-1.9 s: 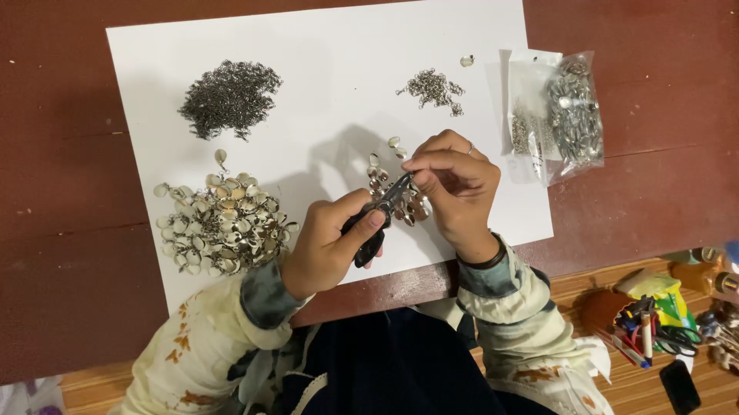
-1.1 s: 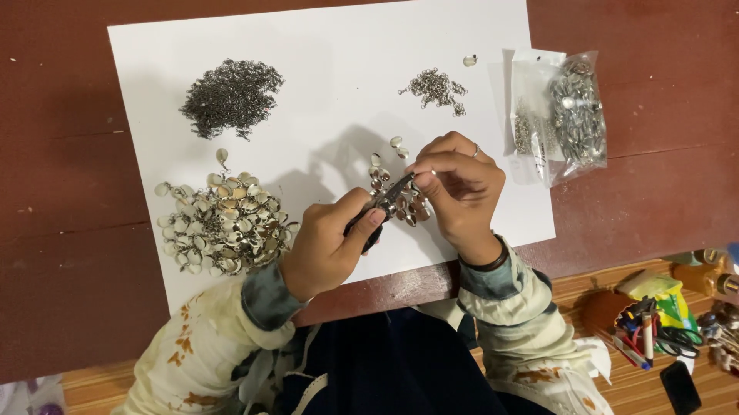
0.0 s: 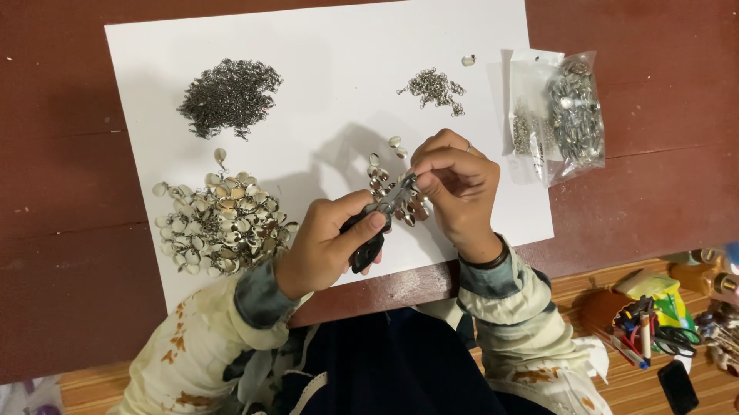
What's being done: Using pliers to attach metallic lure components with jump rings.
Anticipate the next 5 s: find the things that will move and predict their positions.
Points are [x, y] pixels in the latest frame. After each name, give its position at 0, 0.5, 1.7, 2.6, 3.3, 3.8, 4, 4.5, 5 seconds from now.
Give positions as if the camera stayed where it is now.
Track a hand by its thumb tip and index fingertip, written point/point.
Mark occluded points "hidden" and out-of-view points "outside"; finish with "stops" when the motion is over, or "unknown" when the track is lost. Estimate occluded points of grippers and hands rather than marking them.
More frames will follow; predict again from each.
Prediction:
left hand: [379, 212]/[376, 242] [381, 211]/[382, 225] [374, 199]/[373, 216] [374, 212]/[377, 237] [378, 214]/[379, 239] [374, 207]/[371, 236] [373, 205]/[371, 234] [370, 202]/[372, 219] [369, 205]/[371, 222]

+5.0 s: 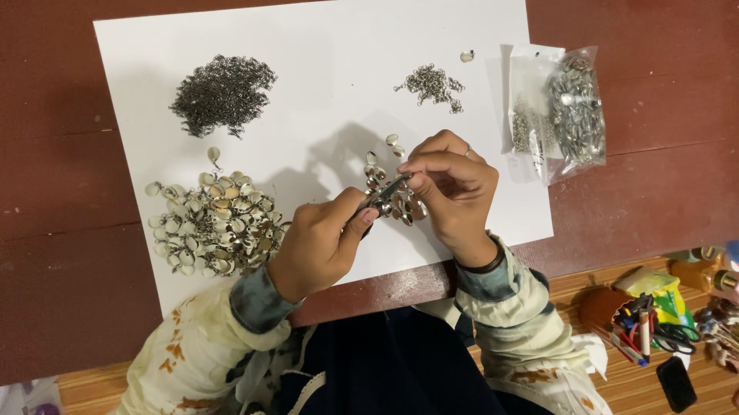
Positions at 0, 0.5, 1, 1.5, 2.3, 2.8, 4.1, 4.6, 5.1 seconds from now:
left hand: [368, 206]/[370, 224] [371, 204]/[373, 217] [371, 203]/[373, 221] [376, 204]/[375, 221] [368, 200]/[370, 224] [365, 202]/[368, 227] [368, 210]/[366, 239] [364, 200]/[358, 215] [336, 198]/[348, 191]
right hand: [404, 174]/[405, 173] [406, 169]/[404, 168] [404, 168]/[403, 167] [404, 167]/[401, 166] [412, 163]/[421, 151] [414, 159]/[421, 164] [428, 165]/[425, 176] [412, 157]/[417, 156] [415, 161]/[418, 158]

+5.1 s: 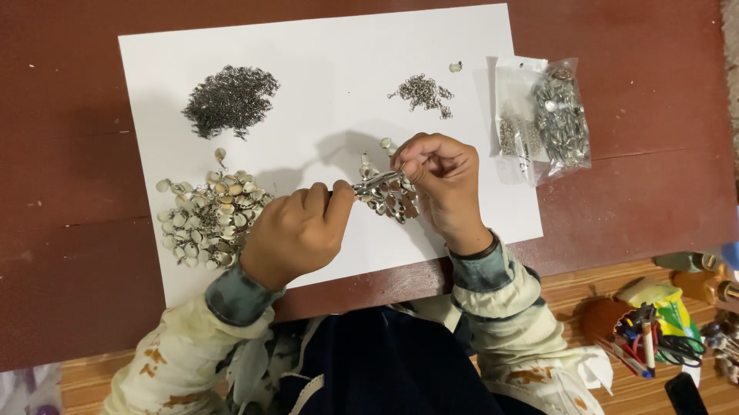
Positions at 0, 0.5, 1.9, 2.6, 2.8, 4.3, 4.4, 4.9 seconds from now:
black-handled pliers: [359, 190] [348, 197] [349, 189] [351, 190] stops
silver lure blade with ring: [400, 171] [387, 175] [390, 172] [393, 169] [392, 169] [384, 174] stops
left hand: [326, 192]/[338, 187] [327, 206]/[321, 212] [320, 197]/[322, 203] [316, 203]/[328, 199] [317, 205]/[329, 201] [336, 206]/[327, 208] [337, 208]/[329, 210] [318, 206]/[322, 206]
right hand: [400, 161]/[403, 158] [386, 172]/[384, 174] [393, 167]/[388, 169] [392, 164]/[387, 165] [392, 162]/[386, 165] [388, 170]/[383, 172] [386, 170]/[383, 172] [388, 167]/[380, 167]

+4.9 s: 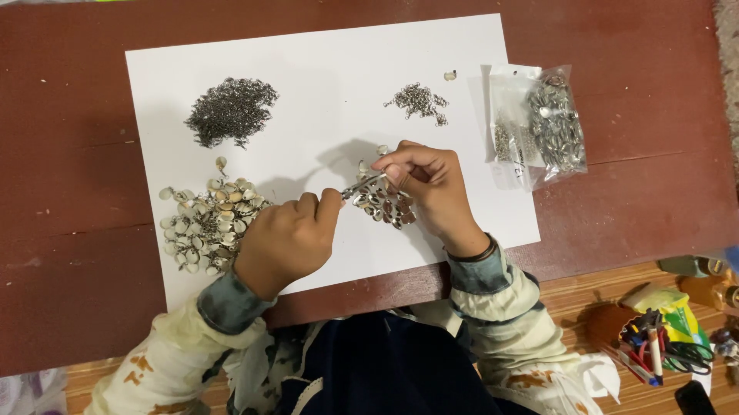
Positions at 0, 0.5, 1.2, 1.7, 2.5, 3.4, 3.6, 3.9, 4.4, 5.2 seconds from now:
black-handled pliers: [346, 194] [337, 196] [345, 194] [322, 209] [211, 237] [212, 205] [312, 149] [414, 97] [436, 77] [413, 81]
silver lure blade with ring: [383, 173] [377, 173] [382, 174] [351, 207] [240, 240] hidden hidden hidden hidden hidden
left hand: [317, 203]/[321, 204] [326, 210]/[321, 210] [318, 201]/[322, 198] [344, 220]/[325, 192] [226, 249]/[196, 276] [229, 213]/[212, 241] [313, 162]/[288, 196] [401, 113]/[394, 126] [417, 91]/[411, 95] [420, 90]/[405, 113]
right hand: [385, 167]/[376, 167] [380, 172]/[375, 174] [382, 168]/[373, 165] [352, 202]/[347, 200] [244, 240]/[239, 236] [336, 179]/[329, 172] [407, 141]/[408, 129] [440, 122]/[446, 106] [440, 97]/[443, 93] [453, 87]/[454, 82]

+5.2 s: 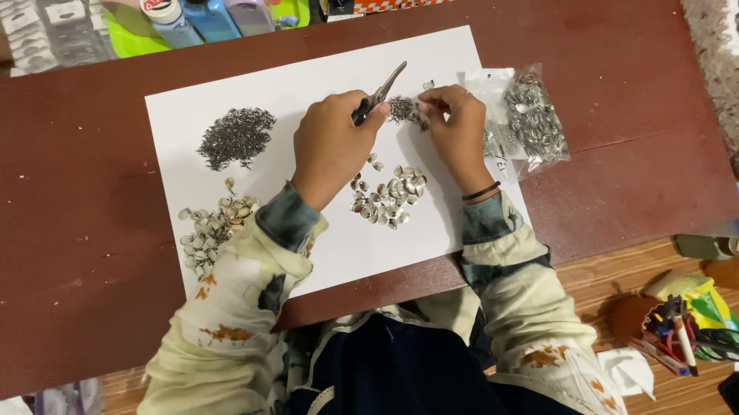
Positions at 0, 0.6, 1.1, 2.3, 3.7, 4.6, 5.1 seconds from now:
black-handled pliers: [373, 101] [327, 189] [334, 202] [338, 204] [342, 208] stops
small metal jump ring: hidden [416, 118] [407, 136] [365, 175] [366, 185] stops
left hand: [380, 108]/[371, 129] [332, 192]/[340, 210] [336, 209]/[347, 217] [335, 209]/[347, 196] [340, 215]/[350, 216] [340, 218]/[352, 225] [341, 218]/[352, 224]
right hand: [421, 105]/[421, 100] [416, 119]/[423, 118] [409, 136]/[413, 127] [366, 174]/[372, 171] [361, 187]/[368, 182] [365, 189]/[366, 186] [365, 188]/[362, 186]

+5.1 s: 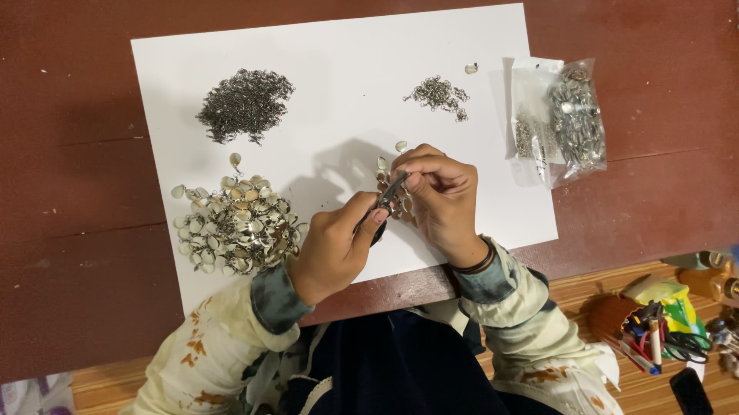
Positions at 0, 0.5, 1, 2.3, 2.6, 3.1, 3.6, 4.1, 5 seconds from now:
black-handled pliers: [383, 201] [383, 199] [381, 197] [363, 181] [368, 183] [370, 187] [374, 199] [376, 199] [378, 205]
small metal jump ring: [406, 174] [409, 172] [406, 171] [408, 154] [407, 155] [398, 151] [409, 163] [404, 166] [409, 171]
left hand: [381, 209]/[390, 214] [378, 207]/[383, 208] [380, 206]/[385, 211] [364, 185]/[372, 199] [367, 187]/[375, 203] [369, 193]/[375, 210] [372, 204]/[380, 221] [373, 205]/[382, 222] [374, 211]/[382, 231]
right hand: [405, 172]/[401, 169] [403, 171]/[406, 168] [400, 170]/[402, 168] [407, 157]/[413, 152] [409, 159]/[411, 157] [405, 152]/[402, 155] [414, 161]/[416, 167] [412, 161]/[414, 172] [418, 165]/[420, 182]

